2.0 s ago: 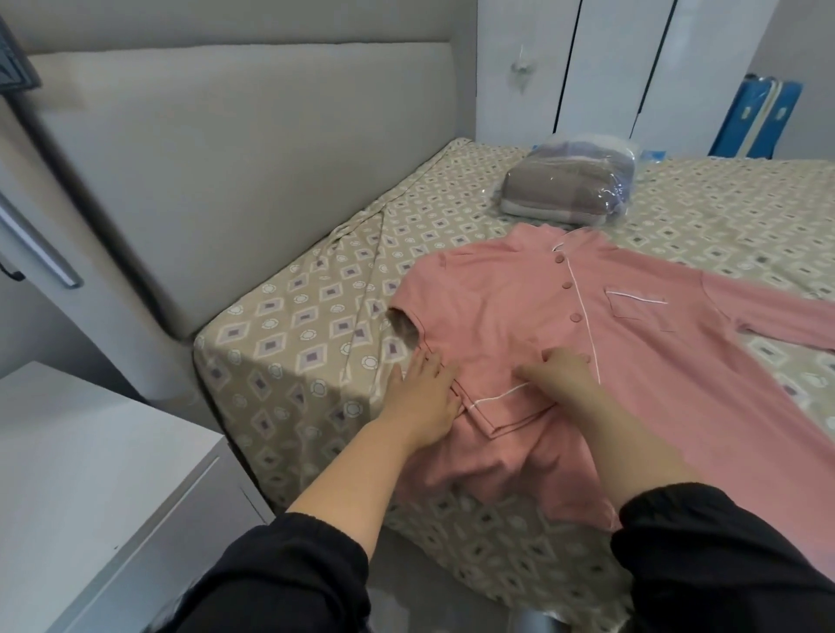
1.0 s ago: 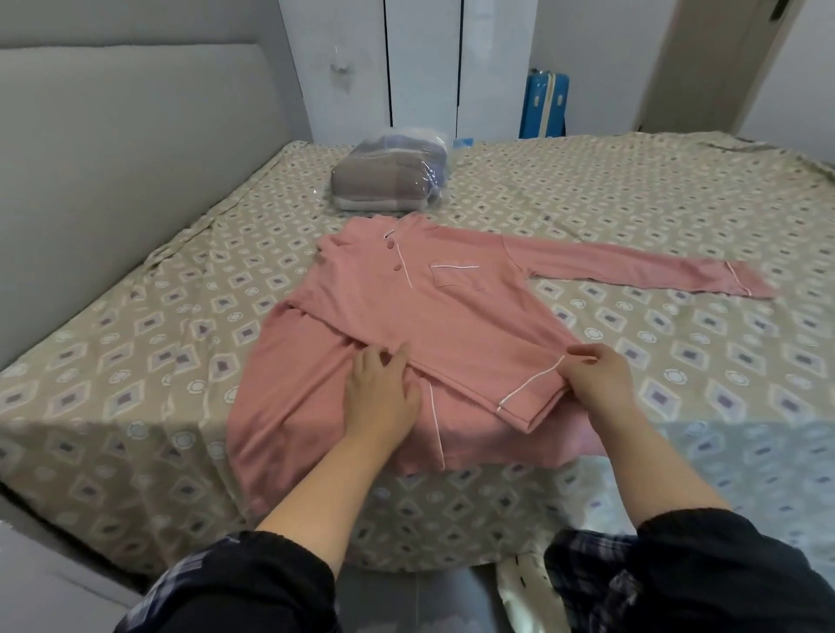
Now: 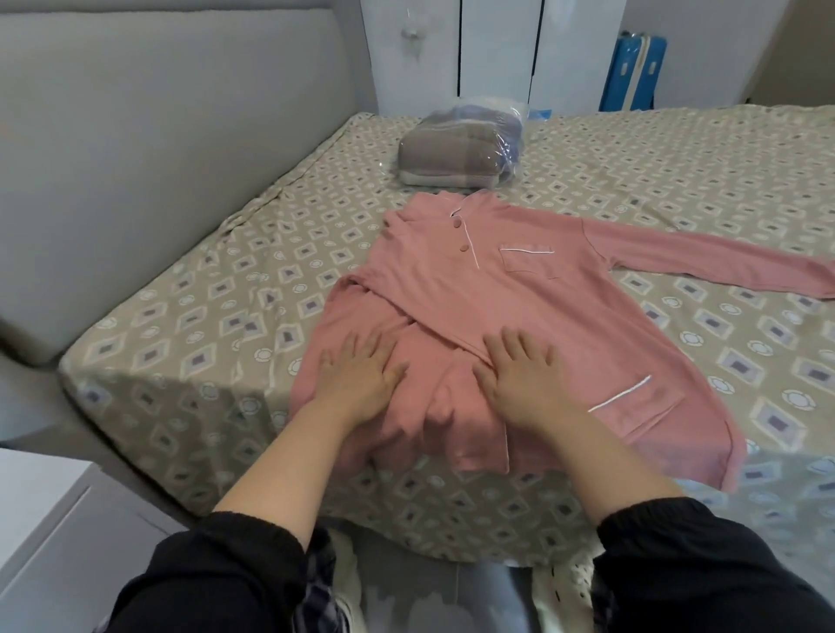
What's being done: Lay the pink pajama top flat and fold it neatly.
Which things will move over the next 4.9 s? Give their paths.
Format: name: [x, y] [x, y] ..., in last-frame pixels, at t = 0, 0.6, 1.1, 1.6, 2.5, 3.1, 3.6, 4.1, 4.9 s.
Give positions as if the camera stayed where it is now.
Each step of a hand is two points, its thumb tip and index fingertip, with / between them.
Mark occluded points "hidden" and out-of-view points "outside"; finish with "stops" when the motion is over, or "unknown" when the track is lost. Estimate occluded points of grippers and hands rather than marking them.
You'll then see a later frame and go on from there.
left hand: [402, 359]/[391, 329] [265, 364]/[261, 361] [383, 338]/[366, 306] [359, 294]/[347, 278] [410, 308]/[392, 287] [396, 368]/[399, 344] [313, 400]/[294, 390] [288, 388]/[281, 352] [519, 387]/[515, 343]
right hand: [476, 361]/[488, 329] [430, 361]/[448, 326] [453, 320]/[474, 296] [446, 310]/[464, 289] [500, 326]/[514, 302] [520, 384]/[529, 348] [467, 418]/[470, 412] [471, 405]/[467, 405] [593, 360]/[602, 330]

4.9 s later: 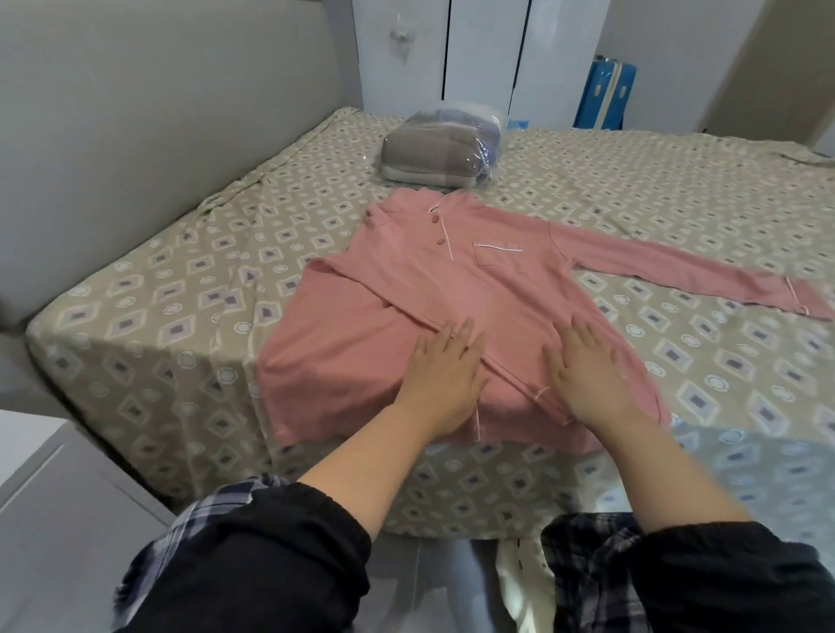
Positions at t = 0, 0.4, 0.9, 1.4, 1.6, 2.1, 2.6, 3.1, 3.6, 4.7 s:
left hand: [482, 363]/[481, 325] [513, 354]/[502, 333] [621, 334]/[610, 302] [634, 325]/[635, 293] [633, 323]/[634, 290] [635, 323]/[635, 292] [617, 312]/[622, 290] [459, 351]/[462, 323] [399, 319]/[391, 315] [344, 368]/[350, 357]
right hand: [548, 342]/[558, 317] [589, 355]/[599, 336] [685, 333]/[709, 324] [764, 316]/[799, 306] [796, 310]/[831, 311] [816, 312]/[824, 323] [783, 310]/[792, 295] [613, 289]/[609, 270] [499, 326]/[495, 309] [477, 341]/[496, 309]

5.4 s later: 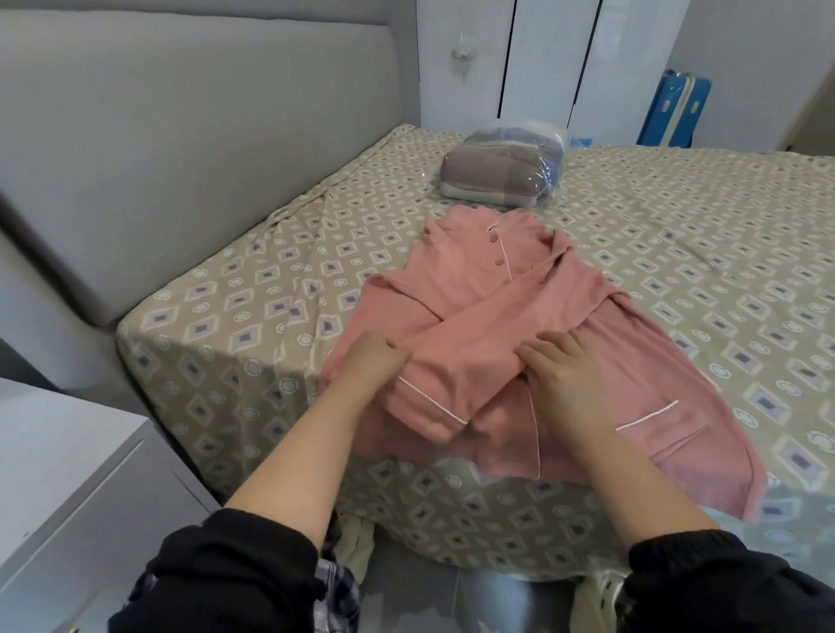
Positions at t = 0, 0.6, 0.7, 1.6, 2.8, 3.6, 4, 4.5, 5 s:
pink pajama top: [519, 337] [516, 340] [516, 340] [516, 342] [514, 336] [503, 346] [502, 344] [502, 347] [498, 340]
left hand: [403, 351]/[396, 365] [457, 375]/[454, 339] [461, 387]/[459, 353] [413, 340]/[402, 346] [492, 347]/[483, 316] [521, 312]/[510, 293] [520, 312]/[507, 291] [508, 315]/[501, 289] [519, 291]/[506, 267]
right hand: [533, 369]/[523, 360] [517, 388]/[497, 364] [535, 379]/[523, 369] [493, 418]/[484, 406] [533, 351]/[537, 326] [618, 299]/[605, 289] [636, 300]/[619, 297] [574, 287]/[586, 271] [576, 286]/[592, 270]

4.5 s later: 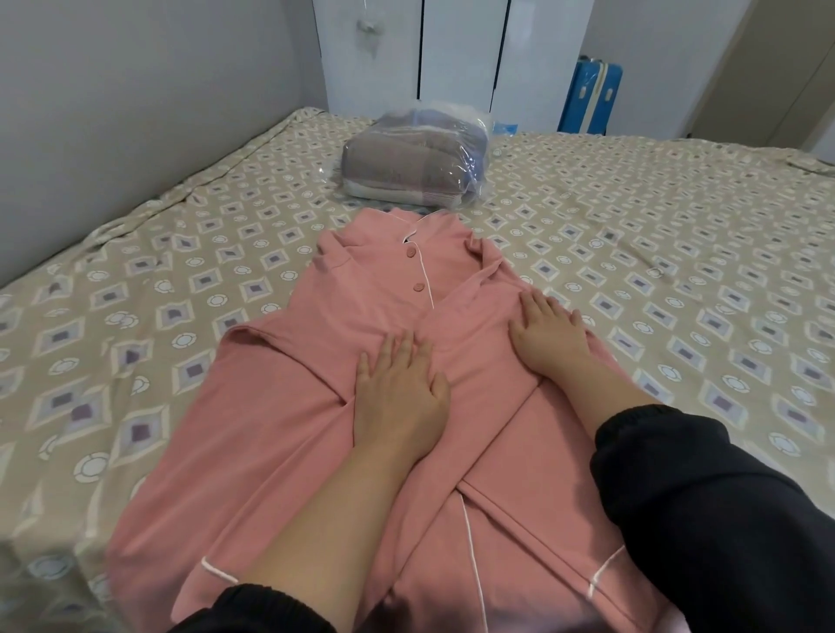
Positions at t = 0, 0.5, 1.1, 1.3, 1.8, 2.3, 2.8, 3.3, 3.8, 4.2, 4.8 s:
pink pajama top: [431, 405] [425, 393] [423, 372] [420, 374] [423, 370] [426, 369] [421, 369] [427, 372] [426, 377] [432, 378] [439, 406]
left hand: [432, 369]/[422, 330] [446, 329]/[428, 295] [484, 254]/[481, 267] [441, 253]/[444, 258] [493, 248]/[484, 247] [455, 236]/[463, 228] [465, 269]/[456, 266] [471, 317]/[455, 282] [437, 319]/[441, 303] [419, 313]/[417, 305] [348, 450]/[329, 393]
right hand: [514, 315]/[526, 290] [516, 313]/[533, 288] [530, 307]/[537, 287] [529, 307]/[537, 288] [528, 309]/[537, 291] [529, 308]/[535, 294] [530, 309]/[536, 293] [528, 308]/[536, 294] [510, 320]/[502, 293] [500, 352]/[503, 323] [547, 420]/[556, 381]

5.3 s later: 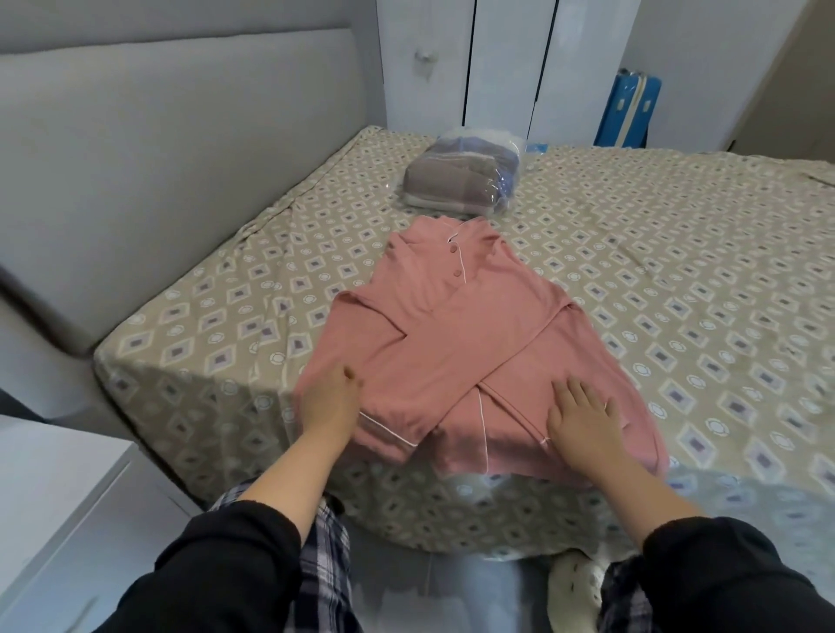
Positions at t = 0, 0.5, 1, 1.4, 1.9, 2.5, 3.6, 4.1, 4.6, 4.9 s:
pink pajama top: [470, 346] [469, 344] [465, 343] [466, 342] [464, 342] [468, 341] [467, 316] [469, 359] stops
left hand: [356, 377]/[350, 375] [411, 382]/[412, 352] [407, 390]/[402, 355] [409, 388]/[404, 352] [410, 385]/[405, 348] [434, 305]/[424, 285] [413, 228]/[420, 224] [390, 299]/[406, 290] [415, 315]/[410, 292] [385, 269]/[379, 264]
right hand: [557, 402]/[558, 374] [561, 412]/[571, 391] [518, 344]/[517, 346] [510, 331]/[521, 312] [480, 348]/[486, 319] [476, 307]/[485, 285] [491, 220]/[489, 226] [533, 292]/[528, 287] [526, 301]/[548, 287] [538, 272]/[542, 275]

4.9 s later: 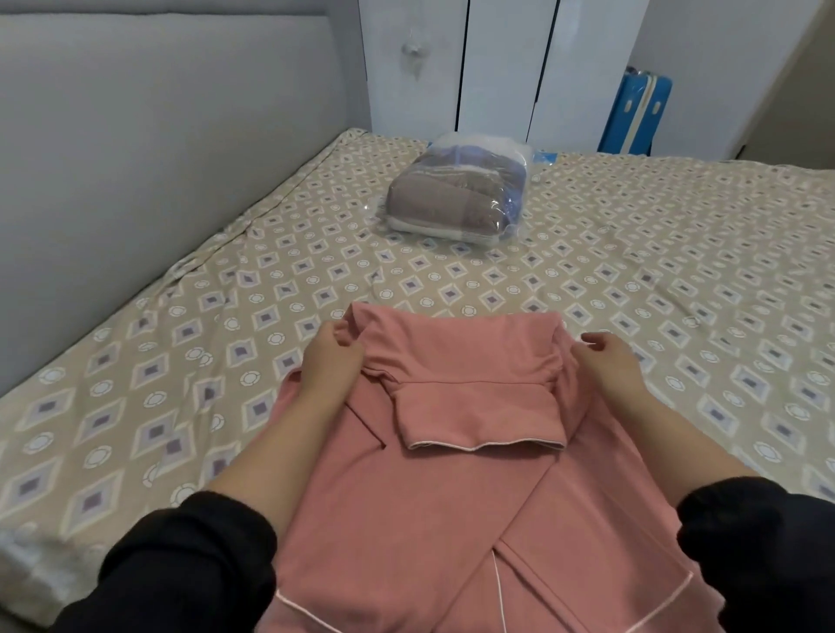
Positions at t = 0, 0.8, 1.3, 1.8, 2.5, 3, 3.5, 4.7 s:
pink pajama top: [480, 470] [475, 455] [474, 459] [471, 457] [472, 456] [459, 452] [471, 455] [497, 426]
left hand: [357, 336]/[349, 326] [406, 306]/[405, 278] [413, 346]/[403, 315] [408, 348]/[403, 318] [407, 350]/[401, 317] [411, 355]/[409, 321] [390, 342]/[393, 306] [356, 301]/[357, 296]
right hand: [568, 339]/[572, 341] [528, 311]/[541, 287] [574, 316]/[570, 319] [567, 363]/[570, 372] [502, 343]/[512, 320] [465, 340]/[473, 319] [514, 339]/[508, 309] [583, 331]/[619, 308]

